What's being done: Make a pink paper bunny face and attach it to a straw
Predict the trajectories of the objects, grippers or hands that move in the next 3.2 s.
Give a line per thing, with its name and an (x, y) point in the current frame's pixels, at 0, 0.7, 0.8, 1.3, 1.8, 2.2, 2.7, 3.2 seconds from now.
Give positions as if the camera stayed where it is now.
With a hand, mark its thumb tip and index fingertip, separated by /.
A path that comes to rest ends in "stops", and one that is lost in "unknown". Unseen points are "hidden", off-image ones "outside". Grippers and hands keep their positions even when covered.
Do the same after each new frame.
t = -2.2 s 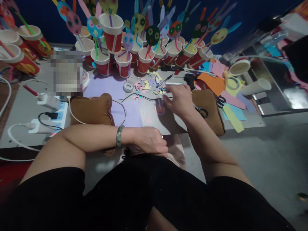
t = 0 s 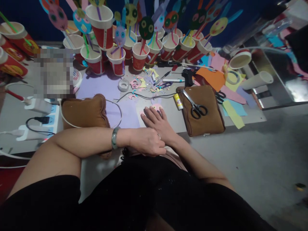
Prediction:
black hot glue gun: (188, 76) (188, 76) (188, 76) (188, 76) (188, 76) (183, 71) (178, 70) (177, 73)
left hand: (159, 150)/(156, 150) (161, 144)/(155, 146) (161, 142)/(156, 143) (164, 136)/(157, 138) (163, 131)/(158, 133) (163, 127)/(161, 130) (163, 129)/(161, 132) (162, 129)/(159, 133)
right hand: (148, 125)/(140, 115) (181, 107)/(181, 111) (195, 98)/(194, 101) (202, 81)/(201, 83) (180, 70)/(178, 70) (189, 60)/(186, 60) (189, 62)/(185, 61) (191, 78)/(192, 77)

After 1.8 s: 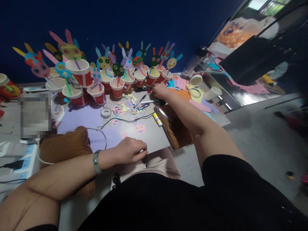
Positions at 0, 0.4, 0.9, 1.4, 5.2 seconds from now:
right hand: (154, 93)/(153, 93) (157, 86)/(156, 86) (159, 87)/(156, 86) (164, 98)/(165, 97) (188, 59)/(186, 59)

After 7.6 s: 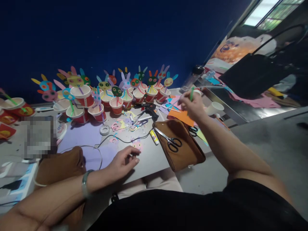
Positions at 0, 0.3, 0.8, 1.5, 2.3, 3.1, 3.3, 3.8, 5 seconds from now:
green and pale blue straws: (192, 95) (135, 133) (126, 130) (121, 128) (122, 130) (120, 128) (119, 128) (124, 130) (121, 130)
left hand: (138, 159)/(140, 153) (138, 154)/(137, 141) (130, 137)/(128, 144) (123, 133)/(125, 136) (126, 137)/(128, 140) (122, 134)/(126, 136) (120, 133)/(126, 135) (126, 136)/(128, 139) (124, 137)/(126, 139)
right hand: (179, 99)/(179, 98) (127, 136)/(132, 134) (120, 122)/(121, 126) (120, 128)/(124, 128) (140, 110)/(141, 119) (127, 119)/(128, 116) (129, 119)/(132, 115) (127, 120)/(122, 120) (131, 109)/(132, 109)

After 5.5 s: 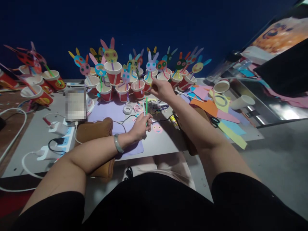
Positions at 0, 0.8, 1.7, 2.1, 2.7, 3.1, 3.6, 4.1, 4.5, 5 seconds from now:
green and pale blue straws: (146, 109) (144, 106) (154, 106) (155, 108) (156, 109) (157, 109) stops
red cup with dark green, lilac-eared bunny: (138, 87) (151, 100) (143, 91) (141, 89) (137, 89) (137, 88) (142, 88) (138, 93) (141, 90) (145, 88)
left hand: (149, 115)/(151, 117) (147, 112)/(150, 113) (155, 114)/(157, 118) (156, 115)/(158, 119) (156, 116)/(158, 120) stops
right hand: (151, 90)/(151, 88) (151, 105)/(151, 98) (149, 88)/(149, 88) (148, 84)/(148, 88) unknown

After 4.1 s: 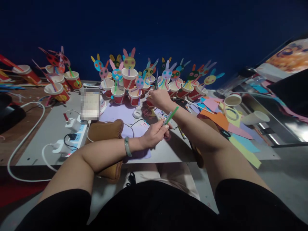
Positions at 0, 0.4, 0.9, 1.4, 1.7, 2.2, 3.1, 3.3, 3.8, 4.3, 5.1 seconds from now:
green and pale blue straws: (170, 116) (170, 117) (171, 117) (171, 117) (171, 117) (172, 117) (171, 118) (175, 122) (184, 132) stops
red cup with dark green, lilac-eared bunny: (152, 98) (154, 96) (158, 95) (152, 94) (155, 93) (153, 92) stops
red cup with yellow, pink-eared bunny: (129, 74) (129, 74) (129, 74) (129, 74) (129, 74) (129, 74) (129, 74) (129, 74) (129, 75) (141, 49) (144, 48)
left hand: (170, 124)/(171, 128) (169, 125)/(171, 129) (169, 126)/(171, 129) (170, 125)/(171, 129) (170, 125)/(171, 129) (170, 125)/(171, 129) (169, 126)/(171, 129) (171, 130)/(174, 132) (173, 138)/(179, 138) stops
right hand: (148, 98)/(150, 96) (159, 100)/(158, 95) (157, 99)/(159, 98) (153, 99)/(154, 95) (157, 97)/(156, 98) (154, 96)/(154, 97) (154, 97)/(154, 93) (148, 92)/(148, 89) (133, 80)/(132, 77) (143, 56)/(142, 58) (146, 54)/(145, 58)

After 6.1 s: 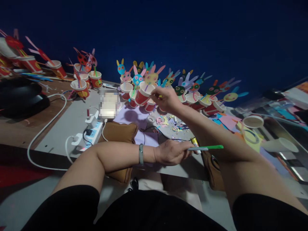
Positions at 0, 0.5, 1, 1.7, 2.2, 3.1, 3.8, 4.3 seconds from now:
red cup with yellow, pink-eared bunny: (146, 90) (138, 104) (150, 102) (192, 103) (186, 102) (188, 108) (183, 108) (196, 98)
right hand: (151, 95)/(149, 96) (142, 110)/(142, 109) (155, 108)/(154, 109) (194, 109)/(193, 109) (189, 108)/(188, 108) (190, 114)/(188, 114) (183, 114)/(182, 114) (198, 101)/(197, 102)

